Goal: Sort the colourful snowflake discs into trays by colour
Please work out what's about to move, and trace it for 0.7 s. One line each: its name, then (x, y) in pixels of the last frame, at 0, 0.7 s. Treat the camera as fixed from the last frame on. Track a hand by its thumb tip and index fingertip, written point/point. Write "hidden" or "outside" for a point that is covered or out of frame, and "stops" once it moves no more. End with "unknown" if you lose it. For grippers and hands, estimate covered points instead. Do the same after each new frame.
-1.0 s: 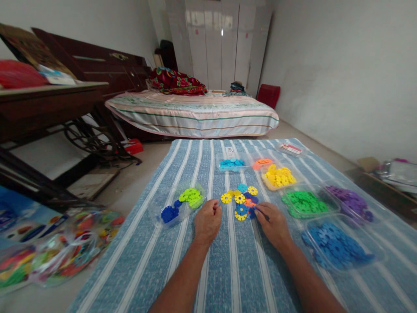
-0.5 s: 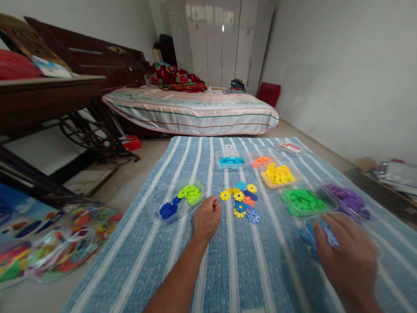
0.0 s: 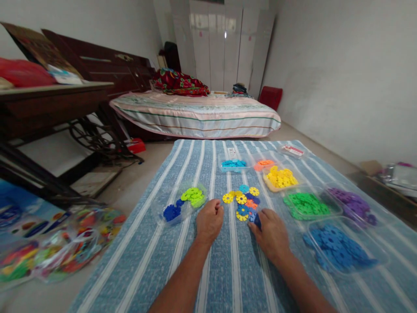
blue snowflake disc: (256, 220) (327, 232)
right hand: (252, 221)/(256, 219) (312, 228)/(323, 213)

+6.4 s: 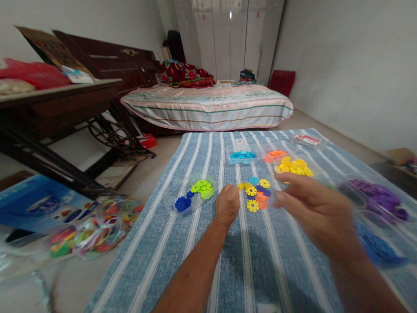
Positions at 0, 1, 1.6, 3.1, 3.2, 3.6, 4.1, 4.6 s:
yellow snowflake disc: (241, 186) (241, 186) (241, 186) (241, 186) (241, 186) (259, 175) (284, 160) hidden
left hand: (236, 190)/(238, 195) (237, 190)/(238, 185) stops
right hand: (278, 198)/(276, 185) (265, 187)/(266, 189) (256, 200)/(258, 205) (265, 170)/(267, 169) (248, 182)/(251, 181) (240, 186)/(240, 189) (274, 169)/(276, 171) (261, 182)/(262, 186)

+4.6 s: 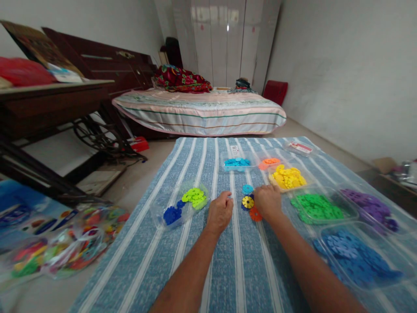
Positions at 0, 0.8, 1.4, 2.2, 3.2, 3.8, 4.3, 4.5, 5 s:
left hand: (230, 200)/(232, 194) (231, 200)/(233, 195) (231, 200)/(233, 194) (231, 200)/(233, 195) (232, 200)/(233, 195) (247, 206)/(241, 204) (245, 209)/(244, 204) (245, 210)/(244, 205) (241, 206)/(241, 207)
right hand: (257, 192)/(258, 195) (250, 196)/(255, 193) (253, 198)/(252, 201) (245, 192)/(247, 193) (257, 194)/(255, 196) (269, 202)/(263, 198) stops

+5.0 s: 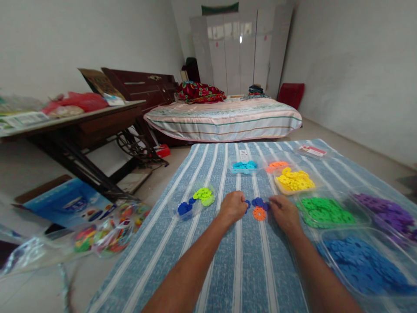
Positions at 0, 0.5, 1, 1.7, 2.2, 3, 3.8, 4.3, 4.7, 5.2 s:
dark blue snowflake disc: (248, 203) (192, 199) hidden hidden hidden hidden hidden hidden hidden hidden
dark blue snowflake disc: (259, 202) (259, 202) (259, 202) (260, 201) (256, 199) (202, 196) hidden hidden hidden hidden
left hand: (244, 205)/(244, 206) (189, 200)/(189, 202) (180, 204)/(184, 202) (262, 205)/(258, 201) (258, 200)/(255, 199) (207, 190)/(205, 192) (193, 191)/(191, 191) (253, 203)/(253, 202) (254, 202)/(254, 200) (264, 208)/(265, 206)

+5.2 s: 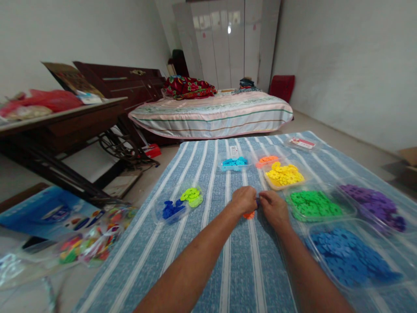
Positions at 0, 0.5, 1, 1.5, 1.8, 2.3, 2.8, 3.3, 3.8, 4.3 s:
dark blue snowflake disc: (257, 203) (236, 203) (178, 205) hidden hidden hidden hidden hidden hidden hidden
orange snowflake discs: (251, 215) (251, 215) (251, 215) (251, 215) (249, 208) (250, 204) (250, 204) (260, 153) hidden hidden
left hand: (254, 207)/(255, 204) (236, 200)/(237, 199) (173, 208)/(175, 208) (209, 203)/(207, 206) (245, 213)/(243, 211) (247, 206)/(247, 204) (250, 209)/(249, 203) (261, 149)/(258, 151) (218, 181)/(217, 183) (167, 224)/(169, 219)

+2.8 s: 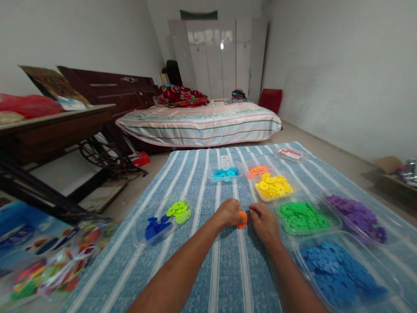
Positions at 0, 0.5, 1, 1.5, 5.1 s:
orange snowflake discs: (242, 219) (250, 166) hidden hidden hidden
clear tray of navy and lime discs: (166, 222) (166, 222) (166, 222) (164, 228) (237, 189)
left hand: (242, 224)/(240, 218) (252, 161)/(249, 163) (208, 197)/(207, 199) (151, 247)/(153, 241) (230, 178)/(228, 175)

